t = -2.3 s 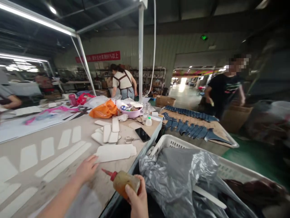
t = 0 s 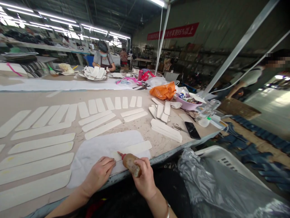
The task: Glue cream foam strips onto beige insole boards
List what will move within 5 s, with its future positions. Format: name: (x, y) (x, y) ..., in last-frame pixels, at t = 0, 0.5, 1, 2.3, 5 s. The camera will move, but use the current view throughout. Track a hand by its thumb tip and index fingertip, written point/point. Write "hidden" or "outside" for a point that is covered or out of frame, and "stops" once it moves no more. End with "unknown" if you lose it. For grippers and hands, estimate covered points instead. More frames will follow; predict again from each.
glue bottle with red nozzle: (130, 163) (153, 156) (141, 162) (154, 163) hidden
right hand: (136, 171)/(135, 163) (155, 161)/(158, 156) (144, 167)/(147, 161) (156, 168)/(160, 162) unknown

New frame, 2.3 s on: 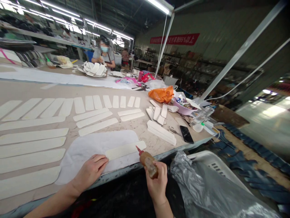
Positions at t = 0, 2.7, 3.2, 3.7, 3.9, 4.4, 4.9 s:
glue bottle with red nozzle: (148, 163) hidden hidden (156, 161) (158, 160) (164, 160) (166, 159)

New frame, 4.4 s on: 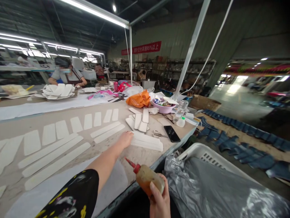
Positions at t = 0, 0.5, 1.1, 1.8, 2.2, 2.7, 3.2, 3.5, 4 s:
glue bottle with red nozzle: (148, 180) (150, 178) (134, 189) outside outside (126, 189) (101, 217) outside outside
cream foam strip: (145, 139) (143, 137) (94, 195) (86, 200) (88, 198) (88, 199) (86, 200) (84, 201) (86, 199)
left hand: (134, 139)/(133, 137) (132, 137)/(131, 139) outside/(76, 213) outside outside outside outside outside outside
right hand: (153, 185)/(159, 176) (156, 183)/(161, 176) (136, 198)/(144, 183) outside outside (128, 195)/(131, 186) outside/(109, 211) outside outside

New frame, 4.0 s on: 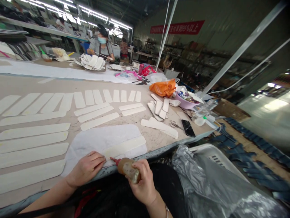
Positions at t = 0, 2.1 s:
glue bottle with red nozzle: (128, 170) (161, 152)
left hand: (102, 163)/(106, 162) (102, 156)/(104, 157)
right hand: (131, 176)/(134, 166) (163, 155)/(168, 152)

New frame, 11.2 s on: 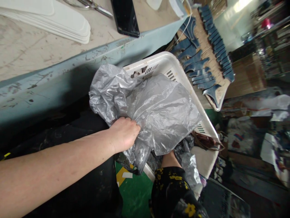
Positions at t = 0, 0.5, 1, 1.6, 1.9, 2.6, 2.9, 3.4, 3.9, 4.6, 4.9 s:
gray plastic bag: (149, 114) (152, 111) (144, 110) (145, 119) (142, 131) stops
stack of beige insole boards: hidden hidden hidden (206, 179) outside hidden hidden outside hidden hidden hidden
left hand: (132, 134)/(134, 134) (134, 134)/(136, 134) (140, 133)/(142, 128) (132, 140)/(141, 121) (93, 119)/(93, 110) unknown

